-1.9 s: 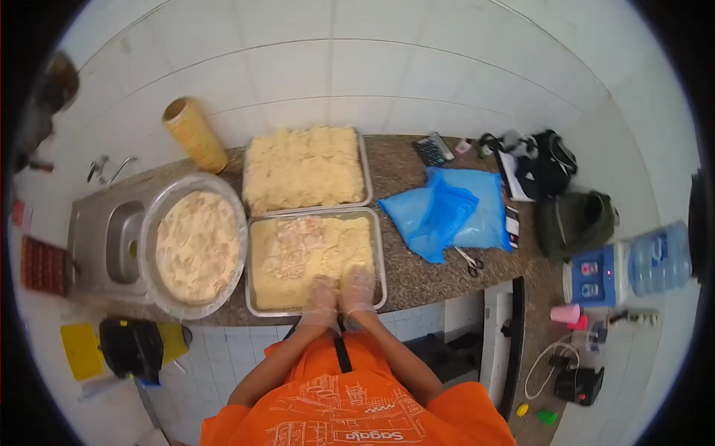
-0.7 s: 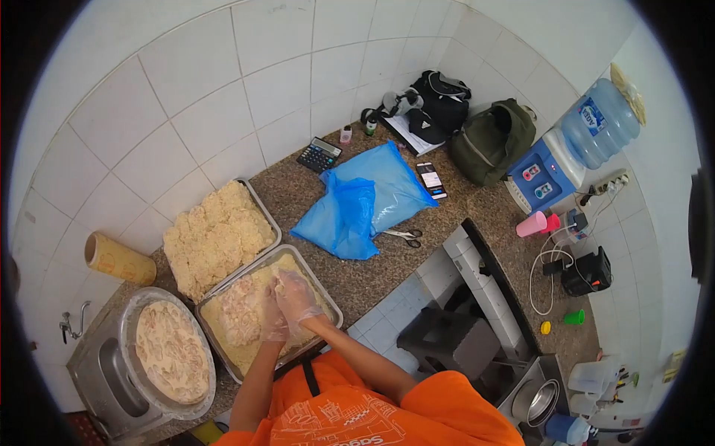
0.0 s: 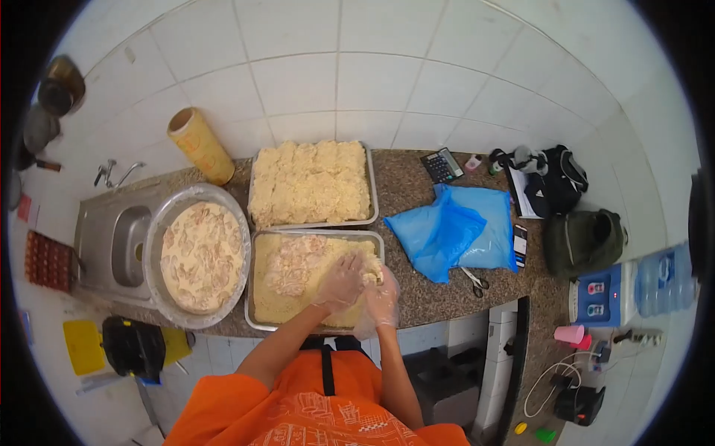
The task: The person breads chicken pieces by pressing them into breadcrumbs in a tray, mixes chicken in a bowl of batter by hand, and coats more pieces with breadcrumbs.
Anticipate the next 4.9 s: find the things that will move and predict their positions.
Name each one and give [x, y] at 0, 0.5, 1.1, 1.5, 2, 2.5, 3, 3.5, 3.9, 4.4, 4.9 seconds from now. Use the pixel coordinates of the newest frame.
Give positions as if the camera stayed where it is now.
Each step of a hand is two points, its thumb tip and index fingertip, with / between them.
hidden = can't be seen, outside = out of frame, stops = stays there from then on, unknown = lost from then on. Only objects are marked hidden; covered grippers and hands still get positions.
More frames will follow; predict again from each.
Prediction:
breaded chicken piece: [371, 277] [362, 274] [351, 269] [341, 275] [347, 258] [346, 265] [357, 241] [350, 252] [346, 244] [354, 255] [345, 247]
left hand: [359, 283]/[361, 258] [347, 309]/[345, 278] [310, 331]/[315, 319] [298, 333]/[305, 327] [302, 333]/[309, 327] [319, 333]/[327, 324] [328, 329]/[337, 320] [326, 329]/[337, 318] [322, 327]/[333, 316] [324, 324]/[322, 316] [290, 276]/[292, 269]
right hand: [370, 274]/[375, 259] [363, 277]/[360, 263] [347, 267]/[348, 262] [339, 279]/[340, 273] [346, 265]/[350, 252] [349, 274]/[347, 258] [362, 243]/[356, 228] [350, 256]/[353, 240] [340, 249]/[345, 239] [354, 261]/[352, 249] [353, 252]/[344, 238]

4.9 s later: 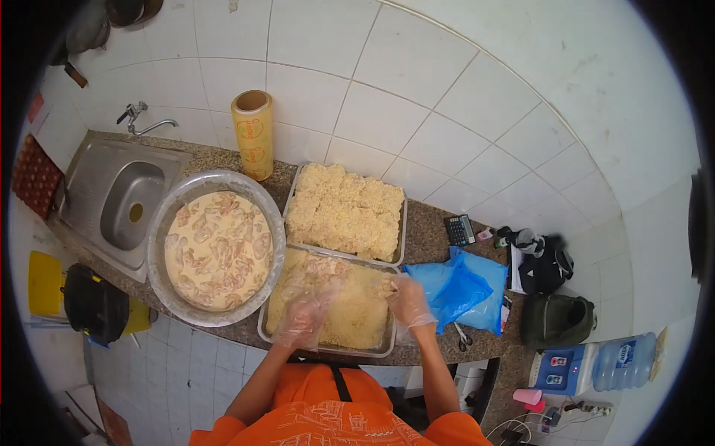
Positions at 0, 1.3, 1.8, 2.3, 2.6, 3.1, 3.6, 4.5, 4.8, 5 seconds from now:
breaded chicken piece: hidden [359, 296] [352, 284] [362, 326] [368, 301] [390, 305] [399, 320] [369, 289] [372, 292] [371, 316]
left hand: [328, 302]/[331, 296] [362, 236]/[362, 225] [327, 336]/[329, 330] [341, 343]/[337, 340] [350, 320]/[350, 312] [368, 309]/[376, 296] [367, 321]/[375, 293] [353, 318]/[356, 303] [345, 340]/[343, 331] [352, 353]/[347, 339]
right hand: [392, 294]/[388, 280] [356, 298]/[367, 287] [349, 292]/[359, 281] [360, 326]/[369, 317] [366, 305]/[371, 294] [389, 309]/[394, 297] [397, 324]/[400, 313] [368, 294]/[374, 289] [368, 301]/[374, 288] [368, 320]/[378, 308]

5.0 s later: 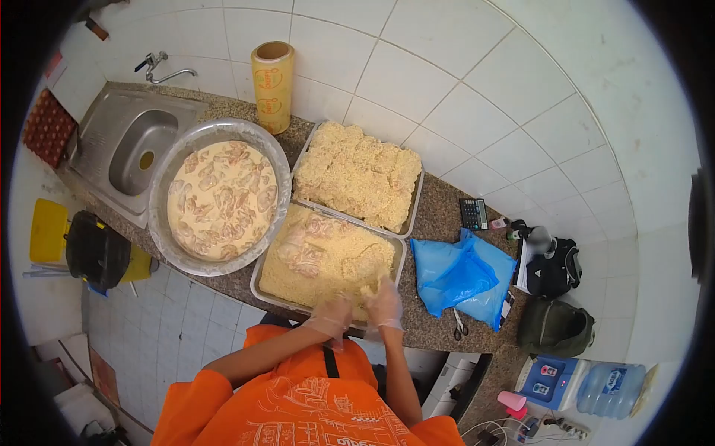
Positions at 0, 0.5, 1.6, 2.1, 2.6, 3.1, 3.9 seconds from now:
breaded chicken piece: [369, 287] [379, 269] [374, 261] [376, 249] [394, 158] hidden hidden
left hand: [343, 323]/[340, 307] [347, 292]/[357, 277] [355, 295]/[357, 282] [341, 227]/[346, 220] [383, 140]/[385, 138] [383, 169]/[387, 166] [298, 290]/[298, 284]
right hand: [365, 290]/[378, 279] [381, 274]/[385, 260] [374, 267]/[374, 267] [384, 259]/[385, 243] [390, 188]/[386, 171] [371, 278]/[381, 262] [326, 265]/[338, 258]

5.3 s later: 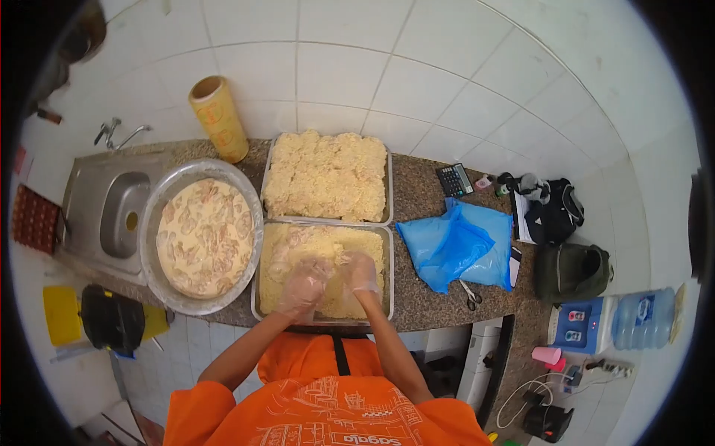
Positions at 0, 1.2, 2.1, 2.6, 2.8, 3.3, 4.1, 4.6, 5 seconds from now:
breaded chicken piece: [341, 259] [371, 278] [335, 257] [346, 284] hidden hidden hidden hidden hidden
left hand: [319, 286]/[321, 271] [345, 247]/[349, 238] [293, 276]/[287, 273] [389, 240]/[388, 213] [482, 243]/[488, 227] [519, 255]/[525, 255] [520, 255]/[527, 255] [527, 248]/[529, 235] [356, 280]/[355, 266]
right hand: [342, 262]/[342, 256] [369, 285]/[371, 274] [343, 267]/[348, 260] [346, 296]/[347, 288] [340, 298]/[339, 288] [387, 281]/[380, 269] [409, 285]/[403, 277] [398, 293]/[395, 287] [374, 290]/[371, 287]

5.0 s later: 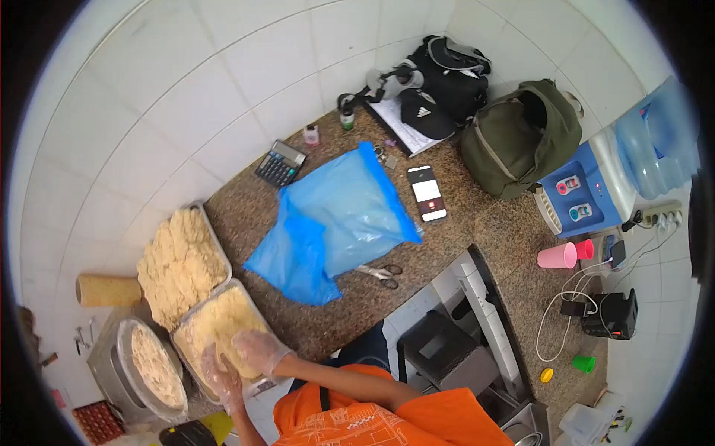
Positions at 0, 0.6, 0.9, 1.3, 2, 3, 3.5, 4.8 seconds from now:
breaded chicken piece: hidden [221, 337] [230, 335] [226, 332] [226, 332] [203, 335] [223, 328] [127, 272]
left hand: [220, 355]/[211, 344] [236, 374]/[233, 366] [228, 361]/[217, 345] [235, 360]/[224, 342] [230, 363]/[223, 349] [230, 364]/[219, 345] [231, 374]/[218, 356] [152, 337]/[149, 330]
right hand: [244, 351]/[243, 348] [251, 369]/[254, 349] [237, 341]/[237, 326] [230, 331]/[232, 322] [229, 333]/[233, 322] [209, 335]/[204, 326] [225, 332]/[230, 320] [135, 271]/[128, 264]

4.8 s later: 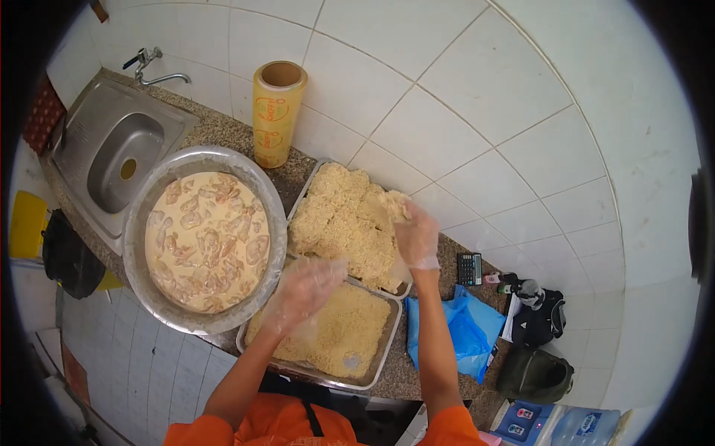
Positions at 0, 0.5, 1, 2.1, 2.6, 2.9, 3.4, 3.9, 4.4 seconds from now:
breaded chicken piece: hidden hidden hidden [298, 315] [287, 309] [311, 312] [334, 325] [309, 310] [336, 324]
left hand: [336, 281]/[344, 273] [390, 212]/[388, 195] [402, 219]/[396, 200] [291, 339]/[290, 326] [260, 343]/[263, 325] [282, 360]/[284, 339] [318, 349]/[323, 329] [281, 331]/[282, 313] [293, 297]/[296, 277]
right hand: [400, 219]/[402, 204] [368, 304]/[374, 286] [349, 371]/[351, 353] [300, 331]/[310, 308] [287, 321]/[284, 302] [311, 326]/[318, 309] [329, 326]/[328, 318] [307, 314]/[306, 304] [331, 329]/[342, 323]

